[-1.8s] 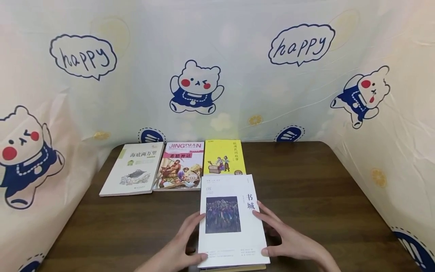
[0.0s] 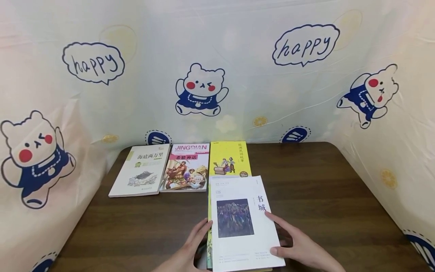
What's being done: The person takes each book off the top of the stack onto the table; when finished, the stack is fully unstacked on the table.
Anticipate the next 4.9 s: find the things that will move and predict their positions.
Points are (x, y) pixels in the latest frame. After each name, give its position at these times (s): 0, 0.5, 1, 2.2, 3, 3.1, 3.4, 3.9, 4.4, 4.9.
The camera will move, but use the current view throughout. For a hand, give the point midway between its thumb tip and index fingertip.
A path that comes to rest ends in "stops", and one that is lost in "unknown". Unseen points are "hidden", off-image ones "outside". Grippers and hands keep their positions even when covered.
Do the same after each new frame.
white book with dark cover picture: (243, 220) (248, 224) (252, 227) (275, 213) (296, 182) (297, 180) (298, 176) (292, 176) (285, 167) (280, 163)
left hand: (208, 244) (208, 236) stops
right hand: (261, 230) (267, 234) (275, 238) (296, 219) (313, 188) (314, 185) (312, 183) (306, 179) (299, 170) (294, 166)

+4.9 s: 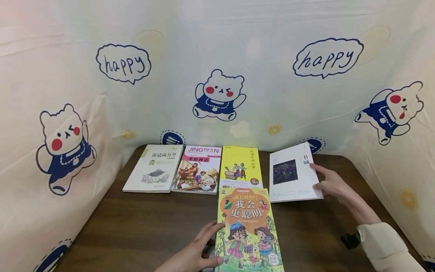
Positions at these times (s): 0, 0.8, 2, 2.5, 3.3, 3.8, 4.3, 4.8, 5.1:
white book with dark cover picture: (294, 172) (284, 169) (283, 174) stops
green and orange children's book: (247, 229) (247, 229) (247, 229) (247, 229) (247, 229) (253, 223) (258, 223) (265, 224) (266, 222)
right hand: (307, 176) (299, 172) (291, 178) (277, 192) (258, 218) (258, 218) (260, 218) (263, 220) (265, 221)

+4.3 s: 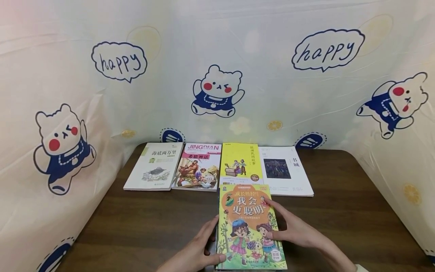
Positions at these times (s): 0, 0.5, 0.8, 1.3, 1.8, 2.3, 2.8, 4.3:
green and orange children's book: (249, 224) (254, 225) (255, 224) (257, 226) (257, 226) (262, 228) (274, 226) (319, 199)
right hand: (260, 214) (263, 217) (265, 218) (266, 220) (268, 219) (276, 221) (290, 218) (335, 194)

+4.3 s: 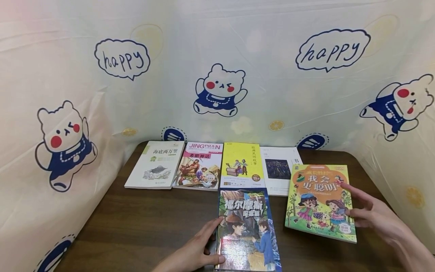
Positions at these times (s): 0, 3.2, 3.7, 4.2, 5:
green and orange children's book: (321, 200) hidden hidden (329, 172) (327, 171)

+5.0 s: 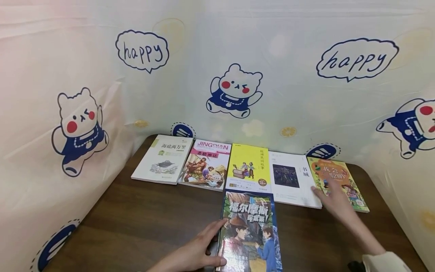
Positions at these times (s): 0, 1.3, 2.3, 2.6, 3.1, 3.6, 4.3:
Sherlock Holmes cartoon book: (249, 231) (250, 233) (255, 234) (257, 237) (262, 242) (270, 244) (289, 245)
right hand: (311, 178) (256, 233) (264, 233) (266, 236) (272, 240) (284, 242) (306, 244)

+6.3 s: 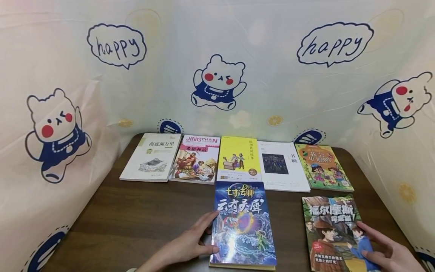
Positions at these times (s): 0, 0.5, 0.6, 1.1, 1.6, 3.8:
Sherlock Holmes cartoon book: (339, 236) (346, 232) (347, 233) (348, 229) (347, 226) hidden
right hand: (352, 236) (359, 240) (360, 240) (365, 238) (363, 232) unknown

